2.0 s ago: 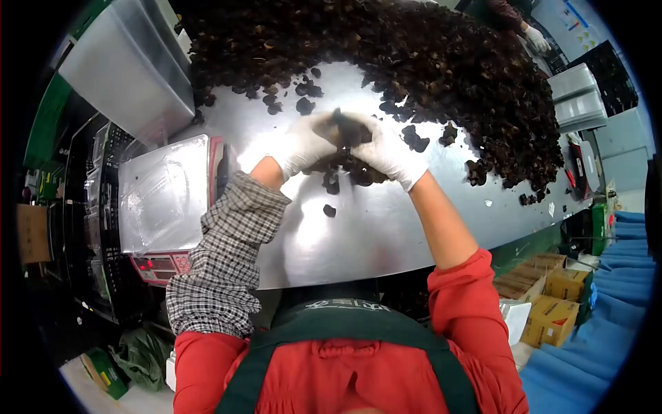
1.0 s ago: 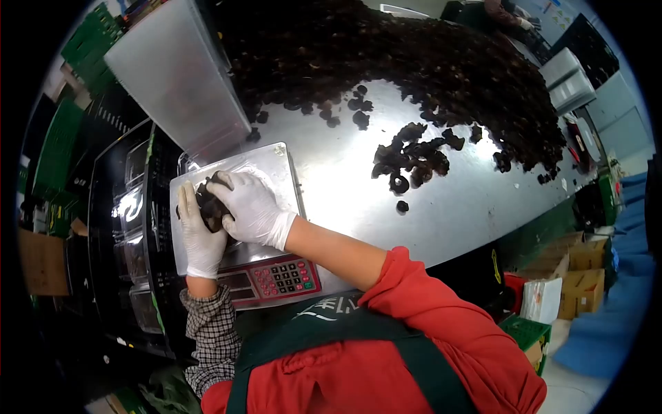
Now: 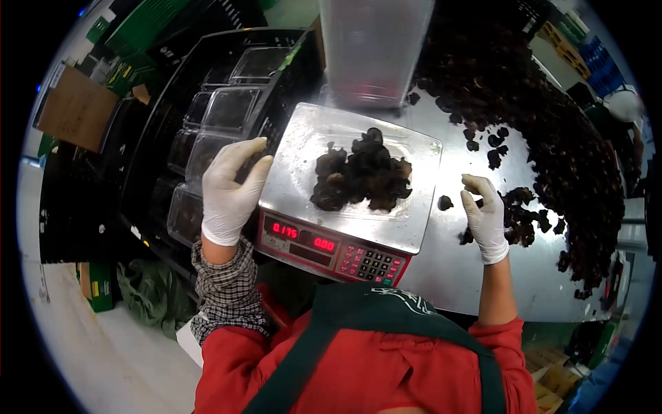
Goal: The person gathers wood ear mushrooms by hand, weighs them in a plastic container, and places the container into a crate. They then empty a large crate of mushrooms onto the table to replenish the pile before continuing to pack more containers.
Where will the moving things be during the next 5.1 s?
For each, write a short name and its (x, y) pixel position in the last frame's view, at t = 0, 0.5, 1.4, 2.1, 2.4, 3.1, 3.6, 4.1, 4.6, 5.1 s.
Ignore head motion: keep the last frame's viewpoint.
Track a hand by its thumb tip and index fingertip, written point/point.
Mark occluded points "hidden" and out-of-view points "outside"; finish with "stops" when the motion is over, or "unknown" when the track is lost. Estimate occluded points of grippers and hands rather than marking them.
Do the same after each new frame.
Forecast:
clear plastic clamshell container: (360, 174) (362, 175) (355, 176) (364, 172) (366, 176) (314, 90) (198, 74) hidden hidden hidden
handful of wood ear mushrooms: (361, 174) (361, 174) (361, 174) (365, 169) (366, 173) (312, 97) (197, 75) hidden hidden hidden
left hand: (264, 160)/(261, 142) (349, 227)/(352, 207) (284, 196)/(306, 195) (309, 202)/(313, 202) (312, 206)/(312, 205) (212, 144)/(236, 121) (189, 73)/(198, 78) (241, 39)/(239, 46) outside outside
right hand: (462, 195)/(464, 178) (406, 185)/(405, 181) (409, 175)/(405, 152) (414, 212)/(411, 214) (410, 217)/(412, 215) (351, 177)/(361, 169) (456, 191)/(453, 184) (444, 239)/(445, 236) stops

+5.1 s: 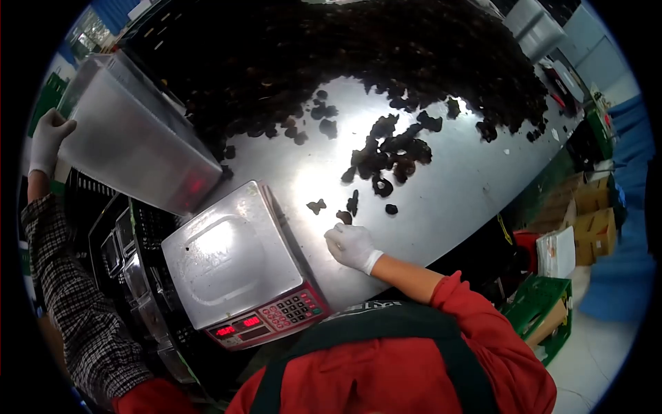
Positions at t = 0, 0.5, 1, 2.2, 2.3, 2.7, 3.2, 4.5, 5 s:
clear plastic clamshell container: hidden (163, 262) (213, 269) stops
handful of wood ear mushrooms: (388, 153) (388, 153) (381, 154) (367, 187) (368, 188) (360, 184) (376, 190) (374, 181) (244, 216)
left hand: (67, 121)/(60, 129) (198, 313)/(192, 325) (353, 229)/(317, 208) (387, 210)/(337, 175) (387, 210)/(337, 176) (383, 202)/(331, 165) (385, 203)/(357, 166) (380, 188)/(367, 164) (254, 233)/(231, 201)
right hand: (329, 240)/(331, 240) (370, 229)/(365, 225) (386, 168)/(390, 142) (322, 118)/(314, 102) (326, 124)/(319, 121) (379, 169)/(364, 158) (392, 173)/(388, 164) (388, 179)/(369, 159) (257, 223)/(228, 198)

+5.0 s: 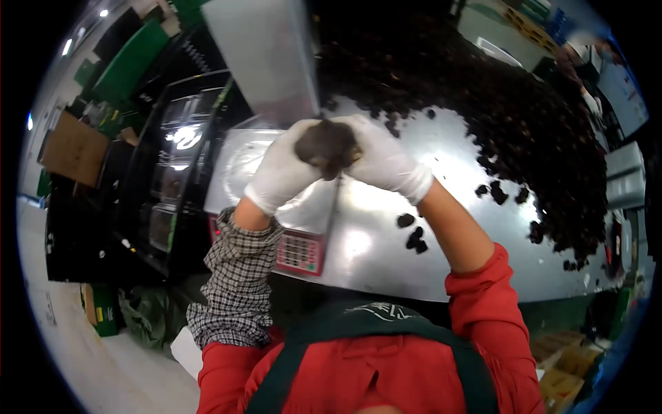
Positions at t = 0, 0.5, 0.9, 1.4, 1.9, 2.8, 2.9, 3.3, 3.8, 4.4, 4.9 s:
handful of wood ear mushrooms: (327, 147) (256, 180) (255, 185) (260, 184) stops
small clump of wood ear mushrooms: (413, 233) (413, 233) (413, 233) (413, 233) (421, 227) (194, 169) (211, 162) hidden hidden hidden hidden
left hand: (327, 162)/(328, 129) (248, 196)/(235, 158) (247, 202)/(242, 159) (306, 220)/(310, 186) (421, 243)/(420, 216) (203, 172)/(196, 150) (218, 164)/(216, 140) (227, 173)/(233, 149) (156, 208)/(157, 196) (171, 214)/(172, 204) (165, 233)/(166, 224)
right hand: (337, 156)/(329, 125) (264, 192)/(253, 149) (260, 197)/(251, 156) (439, 233)/(446, 217) (413, 237)/(417, 224) (497, 287)/(502, 275) (447, 280)/(450, 269) (391, 248)/(387, 233) (299, 170)/(295, 165) (285, 182)/(283, 178) (310, 146)/(311, 147)

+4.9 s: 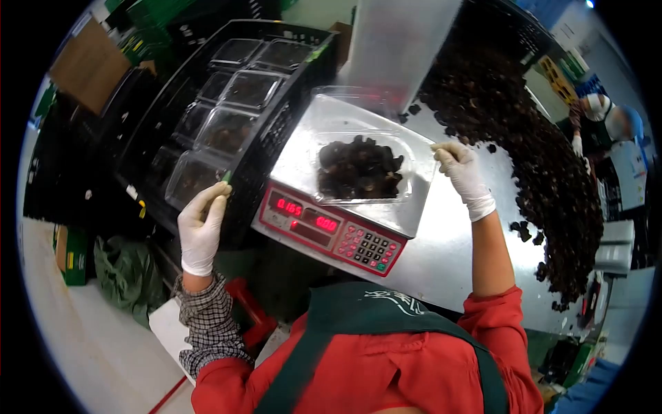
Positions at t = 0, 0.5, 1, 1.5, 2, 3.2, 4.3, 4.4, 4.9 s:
clear plastic clamshell container: (360, 164) (361, 162) (361, 173) (368, 172) (271, 56) hidden hidden hidden hidden
clear plastic clamshell container: hidden hidden hidden hidden hidden outside (378, 158) stops
handful of wood ear mushrooms: (359, 169) (359, 169) (361, 173) (368, 171) (270, 58) hidden hidden hidden hidden
left hand: (222, 197)/(224, 184) (285, 196)/(289, 186) (324, 202)/(323, 199) (329, 202)/(324, 198) (273, 83)/(278, 82) outside (484, 244)/(496, 219) (489, 241)/(497, 223) (516, 226)/(518, 220)
right hand: (435, 151)/(430, 151) (414, 92)/(403, 106) (406, 202)/(399, 179) (414, 199)/(411, 195) (346, 156)/(350, 113) (439, 235)/(440, 234) (476, 264)/(478, 257) (490, 274)/(494, 266) (532, 247)/(536, 240)

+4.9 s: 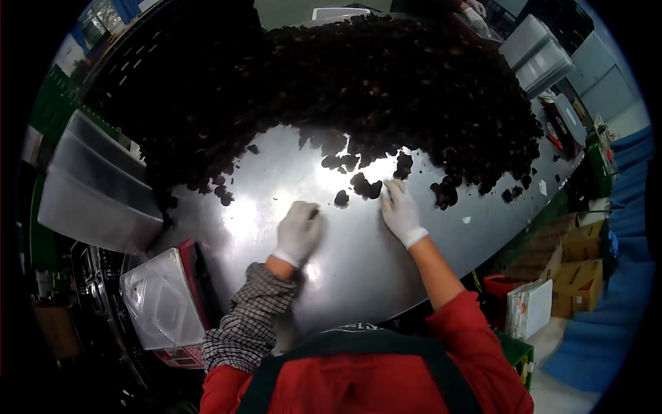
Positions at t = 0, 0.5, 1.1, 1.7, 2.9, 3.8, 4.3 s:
handful of wood ear mushrooms: hidden hidden hidden hidden (354, 183) (351, 209) (348, 230)
left hand: (318, 218)/(316, 208) (348, 233)/(325, 200) (353, 238)/(320, 199) (352, 240)/(320, 197) (331, 168)/(330, 156) (347, 207)/(328, 159) (348, 262)/(326, 209)
right hand: (386, 197)/(386, 184) (363, 148)/(360, 128) (364, 194)/(355, 176) (348, 224)/(336, 203) (369, 155)/(369, 135) (344, 178)/(350, 154) (358, 209)/(363, 185)

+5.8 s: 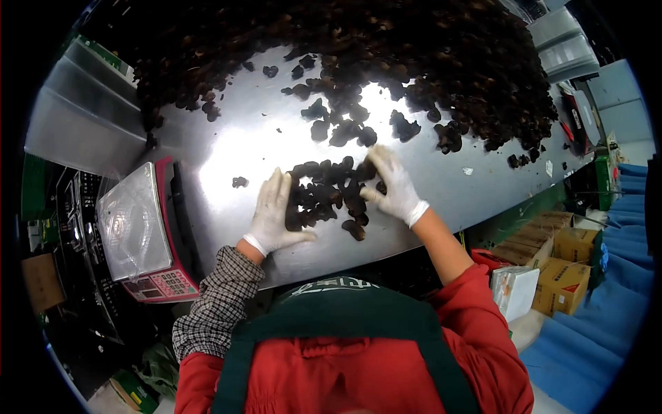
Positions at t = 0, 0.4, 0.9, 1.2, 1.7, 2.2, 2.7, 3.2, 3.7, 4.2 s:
clear plastic clamshell container: (126, 226) (126, 226) (126, 226) (126, 226) (126, 226) (126, 226) (126, 226) (126, 226) (128, 229) (117, 244)
handful of wood ear mushrooms: (329, 194) (332, 190) (343, 186) (313, 168) (102, 238) (128, 234) (133, 232) stops
left hand: (311, 239)/(287, 173) (316, 233)/(317, 162) (329, 200)/(343, 159) (309, 180)/(314, 149) (110, 244)/(98, 222) (137, 247)/(118, 217) (92, 259)/(85, 244) (79, 300)/(73, 292) (129, 271)/(126, 266) (103, 270)/(95, 267)
right hand: (359, 193)/(372, 150) (344, 217)/(346, 157) (343, 211)/(342, 176) (312, 187)/(312, 152) (108, 255)/(88, 225) (129, 249)/(110, 219) (329, 171)/(331, 160) (411, 215)/(409, 206) (465, 249)/(467, 248) (296, 223)/(292, 213)

